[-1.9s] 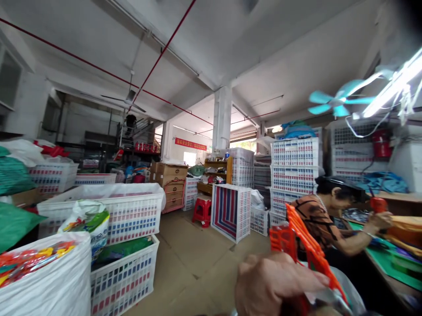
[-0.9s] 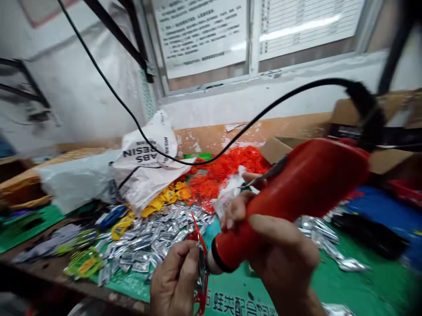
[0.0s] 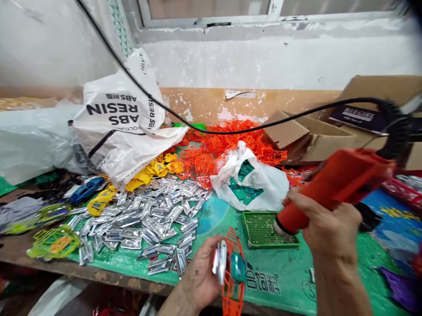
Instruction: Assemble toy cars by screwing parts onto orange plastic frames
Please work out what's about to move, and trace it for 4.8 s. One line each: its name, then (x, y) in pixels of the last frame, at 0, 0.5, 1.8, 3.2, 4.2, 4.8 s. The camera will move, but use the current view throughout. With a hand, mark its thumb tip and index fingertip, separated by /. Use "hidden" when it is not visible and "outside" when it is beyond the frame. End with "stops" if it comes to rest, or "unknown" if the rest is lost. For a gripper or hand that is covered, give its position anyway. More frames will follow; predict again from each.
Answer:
orange toy car frame assembly: (232, 270) (218, 268) (178, 252) (224, 255) (222, 238) (222, 238)
orange electric screwdriver: (333, 186) (319, 172) (353, 157) stops
yellow toy car hood: hidden hidden (206, 212) (230, 242) (249, 246) (248, 244)
left hand: (226, 236)/(232, 242) (215, 254)/(218, 243) (174, 229)/(181, 222) (225, 261)/(235, 233) (235, 270)/(254, 250) (233, 272)/(251, 252)
right hand: (288, 191)/(297, 187) (252, 184)/(309, 155) (212, 210)/(206, 214) (234, 269)/(233, 229) (251, 276)/(250, 227) (248, 275)/(250, 227)

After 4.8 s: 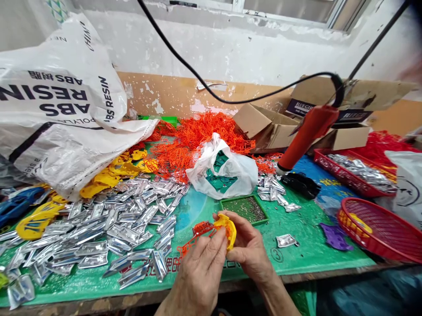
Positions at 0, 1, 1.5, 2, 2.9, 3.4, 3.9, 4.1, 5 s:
orange toy car frame assembly: (201, 231) (200, 292) (201, 294) (207, 290) (209, 288) (209, 282) (213, 279) (215, 278) (220, 277)
orange electric screwdriver: (305, 139) (305, 139) (305, 139) (305, 139) (280, 148) (269, 165) (268, 171) (268, 172) (290, 168)
yellow toy car hood: (226, 231) (208, 246) (210, 250) (213, 253) (211, 242) (211, 241) (215, 240) (217, 240) (219, 237)
left hand: (214, 261)/(229, 238) (196, 229)/(208, 249) (213, 257)/(216, 259) (219, 261)/(218, 261) (216, 252)/(214, 257) (215, 249)/(213, 254) unknown
right hand: (228, 261)/(228, 215) (206, 245)/(201, 244) (208, 251)/(211, 257) (210, 253)/(215, 261) (259, 150)/(266, 135) (244, 172)/(249, 167) (243, 178)/(249, 174) (243, 179)/(248, 179) (256, 178)/(262, 168)

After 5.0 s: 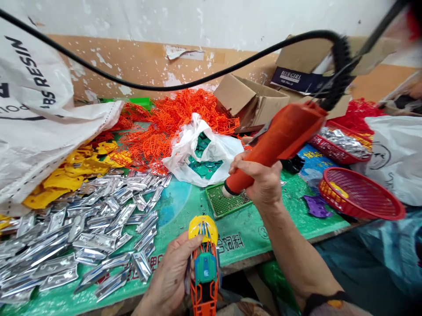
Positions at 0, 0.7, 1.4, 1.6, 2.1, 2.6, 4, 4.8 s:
orange electric screwdriver: (276, 147) (286, 172) (282, 179) (273, 185) (315, 162) (269, 155) (277, 158) (300, 184)
yellow toy car hood: (203, 230) (203, 232) (203, 235) (201, 235) (195, 232) (201, 229) stops
right hand: (238, 163)/(244, 150) (225, 199)/(230, 184) (217, 209)/(218, 198) (213, 210)/(216, 189) (239, 183)/(240, 178) (236, 165)/(241, 164) (244, 169)/(250, 164) (236, 209)/(238, 181)

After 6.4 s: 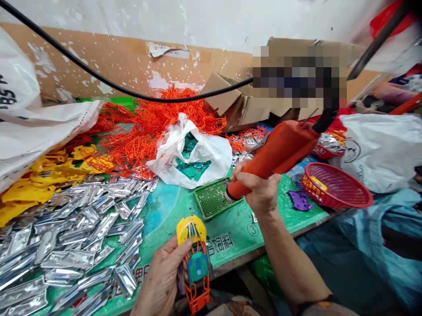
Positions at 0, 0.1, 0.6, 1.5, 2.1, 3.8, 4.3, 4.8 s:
orange toy car frame assembly: (197, 270) (197, 270) (198, 269) (199, 264) (198, 266) (204, 275) outside hidden
orange electric screwdriver: (272, 160) (269, 162) (263, 164) (279, 156) (259, 172) (313, 156) hidden hidden
yellow toy car hood: (191, 231) (192, 230) (192, 229) (194, 227) (192, 227) (201, 231) (114, 298) hidden
left hand: (197, 240)/(198, 235) (196, 238)/(198, 234) (195, 237)/(197, 236) (192, 232)/(192, 230) (190, 234)/(196, 230) (194, 241)/(195, 240) outside/(116, 315) unknown
right hand: (238, 173)/(242, 172) (235, 175)/(239, 172) (231, 177)/(236, 170) (239, 172)/(246, 162) (203, 206)/(206, 209) (247, 182)/(243, 167) unknown

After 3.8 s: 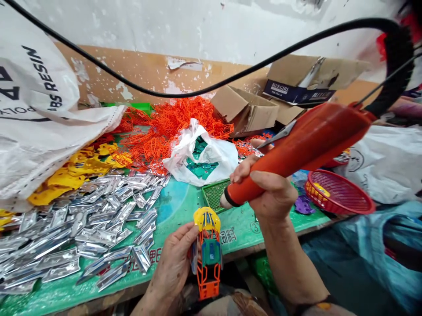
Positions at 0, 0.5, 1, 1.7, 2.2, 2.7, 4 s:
orange toy car frame assembly: (209, 256) outside outside hidden hidden hidden hidden
orange electric screwdriver: (297, 152) hidden hidden hidden hidden (272, 151) (274, 128)
yellow toy car hood: (207, 219) (138, 261) outside hidden hidden hidden hidden
left hand: (201, 227)/(201, 228) (129, 276)/(138, 276) outside outside unknown

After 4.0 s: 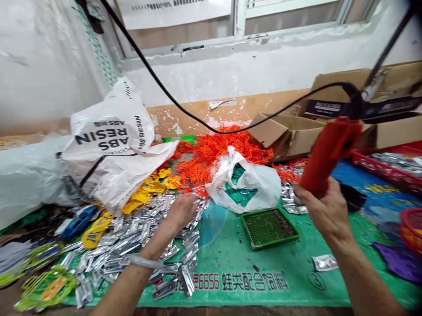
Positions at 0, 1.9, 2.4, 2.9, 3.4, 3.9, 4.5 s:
orange electric screwdriver: (326, 158) (325, 138) stops
green screw tray: (269, 227) (253, 247) (256, 248) (251, 262) (234, 240) (248, 265) (233, 243)
right hand: (294, 184)/(307, 177) (284, 237)/(278, 226) (278, 233)/(272, 228) (274, 237)/(269, 231) (272, 238)/(265, 231) (270, 244)/(261, 233) (265, 244)/(255, 233)

